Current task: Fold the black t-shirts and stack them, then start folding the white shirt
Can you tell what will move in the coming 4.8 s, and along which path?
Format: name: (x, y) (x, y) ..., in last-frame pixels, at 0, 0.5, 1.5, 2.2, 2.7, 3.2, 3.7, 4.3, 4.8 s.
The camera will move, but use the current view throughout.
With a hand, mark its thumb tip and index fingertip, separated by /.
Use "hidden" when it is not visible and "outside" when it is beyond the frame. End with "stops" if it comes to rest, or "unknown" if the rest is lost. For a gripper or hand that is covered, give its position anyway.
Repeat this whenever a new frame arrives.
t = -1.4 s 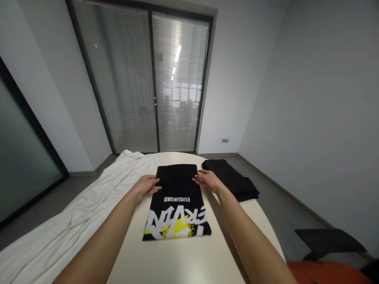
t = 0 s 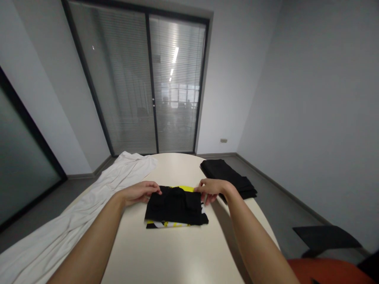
black t-shirt with yellow and white print: (176, 207) (177, 204) (181, 191) stops
left hand: (159, 190)/(159, 191) (160, 186)/(158, 183) (166, 192)/(157, 180) (166, 195)/(159, 180) (164, 197)/(161, 182) (161, 200)/(162, 184) (171, 204)/(174, 196) (166, 206)/(167, 204) (172, 199)/(169, 200)
right hand: (192, 192)/(199, 196) (193, 185)/(194, 184) (198, 185)/(196, 175) (198, 185)/(199, 182) (196, 183)/(200, 188) (198, 189)/(199, 184) (188, 190)/(184, 182) (193, 196)/(192, 196) (195, 197)/(194, 198)

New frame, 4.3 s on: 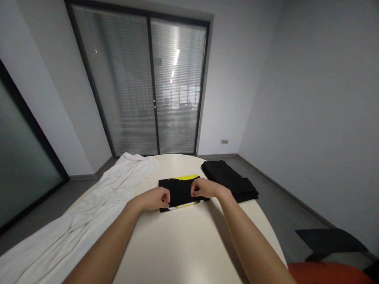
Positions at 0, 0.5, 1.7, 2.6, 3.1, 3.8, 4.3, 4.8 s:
black t-shirt with yellow and white print: (182, 192) (182, 192) (177, 195) (186, 193) (188, 195) (188, 195) (191, 195) (202, 185)
left hand: (167, 207)/(168, 205) (173, 200)/(170, 201) (171, 186)/(171, 180) (178, 205)/(169, 215) (180, 208)/(179, 208) (185, 203)/(183, 188) (181, 199)/(177, 186) (178, 196)/(172, 184)
right hand: (194, 197)/(193, 197) (196, 198)/(195, 199) (181, 190)/(180, 183) (199, 184)/(203, 185) (196, 188)/(201, 188) (195, 183)/(200, 186) (196, 182)/(201, 184) (203, 168)/(205, 167)

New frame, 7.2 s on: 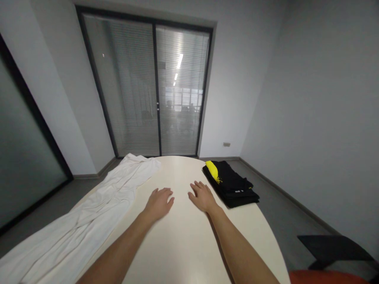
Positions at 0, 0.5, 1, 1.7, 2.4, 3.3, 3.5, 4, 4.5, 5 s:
white shirt: (96, 215) (94, 215) (93, 218) (99, 212) (125, 208) (149, 204) (148, 206) (138, 209) (156, 201) (159, 205)
left hand: (171, 198)/(172, 195) (142, 191)/(136, 184) (153, 190)/(159, 188) (148, 187)/(154, 180) (172, 198)/(171, 193) (148, 182)/(147, 178) (158, 183)/(150, 175) (161, 195)/(160, 194) (166, 186)/(164, 178) (165, 190)/(166, 192)

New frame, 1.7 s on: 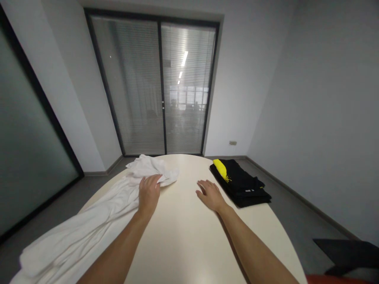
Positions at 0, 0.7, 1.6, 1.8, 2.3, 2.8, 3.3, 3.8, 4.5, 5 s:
white shirt: (113, 207) (137, 204) (159, 201) (159, 203) (149, 205) (167, 198) (170, 202) (171, 193) (185, 202) (183, 230)
left hand: (158, 184)/(163, 177) (182, 196)/(180, 191) (157, 179)/(156, 175) (167, 180)/(159, 172) (170, 193)/(169, 192) (176, 184)/(173, 176) (174, 188)/(175, 189) (167, 178)/(167, 174) (187, 209)/(187, 195) (178, 198)/(185, 185)
right hand: (198, 192)/(198, 182) (204, 186)/(202, 183) (214, 178)/(215, 172) (203, 182)/(203, 177) (196, 200)/(193, 187) (211, 180)/(214, 172) (210, 179)/(206, 179) (210, 177)/(215, 170) (206, 181)/(205, 174) (192, 203)/(192, 183)

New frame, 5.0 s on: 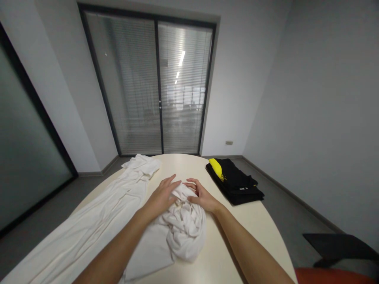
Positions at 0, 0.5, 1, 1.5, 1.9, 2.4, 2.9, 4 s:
white shirt: (178, 227) (172, 230) (185, 218) (182, 219) (186, 221) (190, 211) (189, 213) (185, 208)
left hand: (174, 196)/(181, 184) (160, 189)/(162, 187) (162, 194)/(159, 191) (162, 193)/(153, 188) (156, 191)/(143, 188) (160, 188)/(158, 188) (164, 178)/(163, 180) (165, 176)/(164, 175)
right hand: (187, 201)/(187, 182) (178, 215)/(175, 203) (211, 185)/(205, 181) (192, 195)/(187, 194) (198, 201)/(193, 193) (208, 180)/(208, 171) (202, 182)/(207, 192) (214, 171)/(213, 171)

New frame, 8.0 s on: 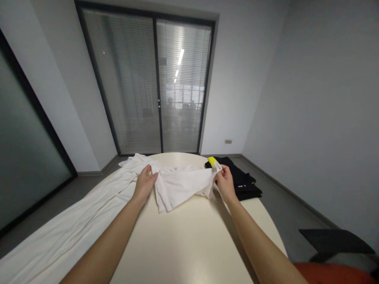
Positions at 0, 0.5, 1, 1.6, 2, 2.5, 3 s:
left hand: (156, 173)/(151, 165) (147, 178)/(149, 168) (157, 201)/(157, 197) (154, 202)/(158, 203) (158, 171)/(156, 170) (147, 161)/(148, 162) (152, 166)/(152, 164)
right hand: (215, 169)/(217, 167) (222, 166)/(222, 164) (219, 172)/(222, 165) (205, 197)/(199, 194) (203, 200)/(198, 192) (203, 184)/(200, 182) (207, 181)/(205, 180)

